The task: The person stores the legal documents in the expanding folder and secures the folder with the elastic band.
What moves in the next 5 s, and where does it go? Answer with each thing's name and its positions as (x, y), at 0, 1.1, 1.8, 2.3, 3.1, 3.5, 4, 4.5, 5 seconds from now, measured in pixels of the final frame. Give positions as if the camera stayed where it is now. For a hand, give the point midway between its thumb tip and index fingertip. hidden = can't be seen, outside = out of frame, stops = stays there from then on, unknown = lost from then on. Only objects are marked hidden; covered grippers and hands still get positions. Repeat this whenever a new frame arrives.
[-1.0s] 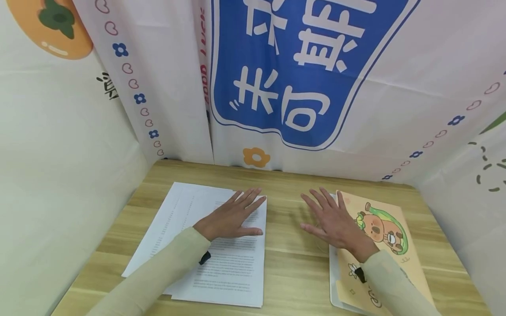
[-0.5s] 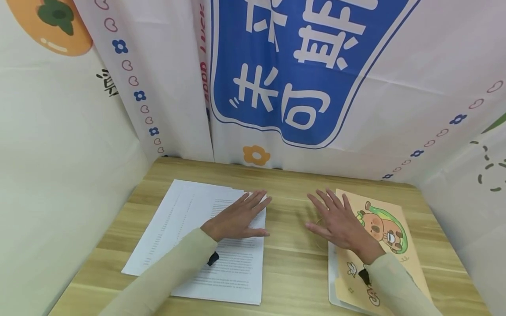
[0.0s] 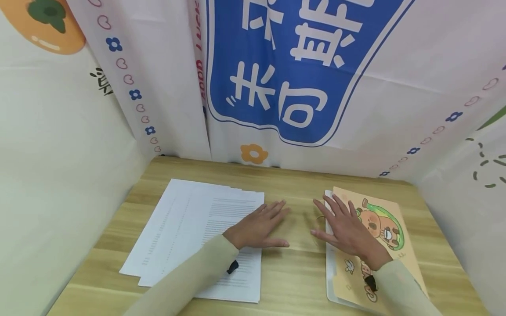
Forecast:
left hand: (282, 226) (321, 239) unknown

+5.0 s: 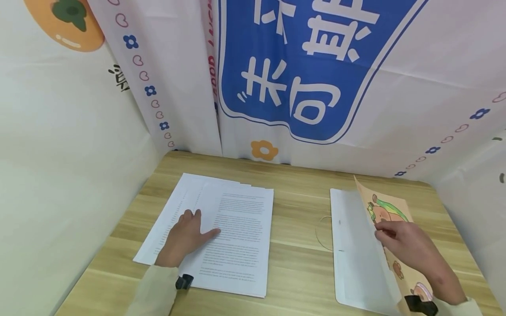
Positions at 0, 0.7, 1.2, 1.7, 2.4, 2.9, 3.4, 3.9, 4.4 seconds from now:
printed white paper sheet: (232, 237) (232, 237) (231, 235) (231, 235) (230, 236) (231, 237) (234, 236) (238, 237) (250, 226)
left hand: (201, 222) (200, 228) (199, 228) (198, 222) (205, 228) (207, 230) (200, 223) (197, 219) (209, 214)
right hand: (366, 229) (374, 227) (376, 227) (375, 226) (375, 225) (375, 226) (377, 225) stops

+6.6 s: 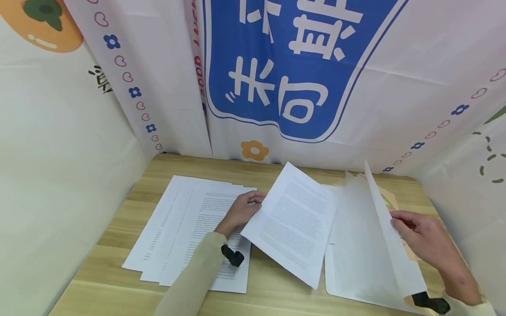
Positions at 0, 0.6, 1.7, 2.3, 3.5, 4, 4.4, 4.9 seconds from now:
printed white paper sheet: (294, 222) (301, 221) (330, 227) (343, 232) (354, 238) stops
left hand: (257, 200) (261, 198) (285, 218) (302, 225) (317, 234) (299, 232) (234, 224) (181, 232)
right hand: (382, 215) (379, 214) (374, 213) (369, 216) stops

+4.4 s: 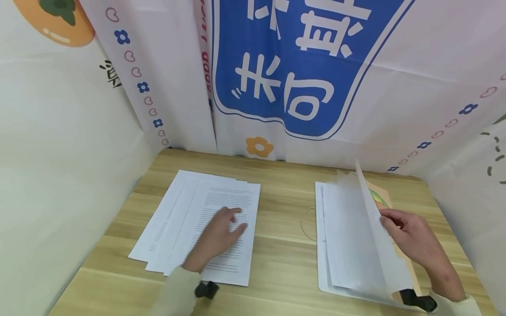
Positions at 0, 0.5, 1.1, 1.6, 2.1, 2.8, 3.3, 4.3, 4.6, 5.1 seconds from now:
printed white paper sheet: (217, 228) (217, 228) (217, 228) (218, 228) (218, 227) (219, 229) (225, 233) (248, 221) (258, 223) (282, 225)
left hand: (238, 219) (186, 225) (186, 231) (188, 230) (188, 231) (185, 227) (184, 221) (204, 223) (215, 223) (238, 220)

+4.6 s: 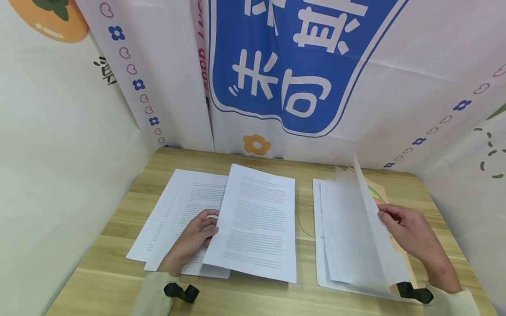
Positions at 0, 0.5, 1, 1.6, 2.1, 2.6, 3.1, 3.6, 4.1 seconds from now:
printed white paper sheet: (256, 220) (280, 223) (290, 224) (299, 217) (312, 215) (320, 218) (336, 223) (346, 225) (349, 227)
left hand: (213, 221) (236, 217) (248, 213) (260, 199) (268, 204) (278, 211) (294, 215) (306, 221) (309, 223)
right hand: (370, 208) (370, 209) (369, 208) (368, 209) (367, 208) (364, 207) (360, 207) stops

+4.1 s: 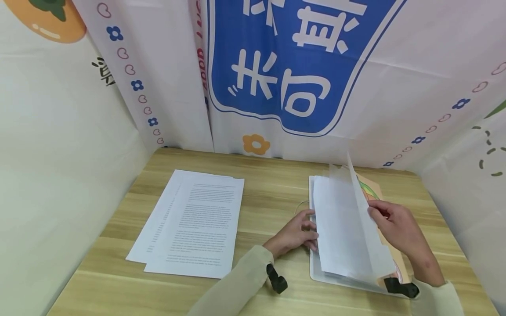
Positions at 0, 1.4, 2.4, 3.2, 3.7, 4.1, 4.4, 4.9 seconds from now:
left hand: (310, 223) (310, 222) (226, 212) (174, 225) stops

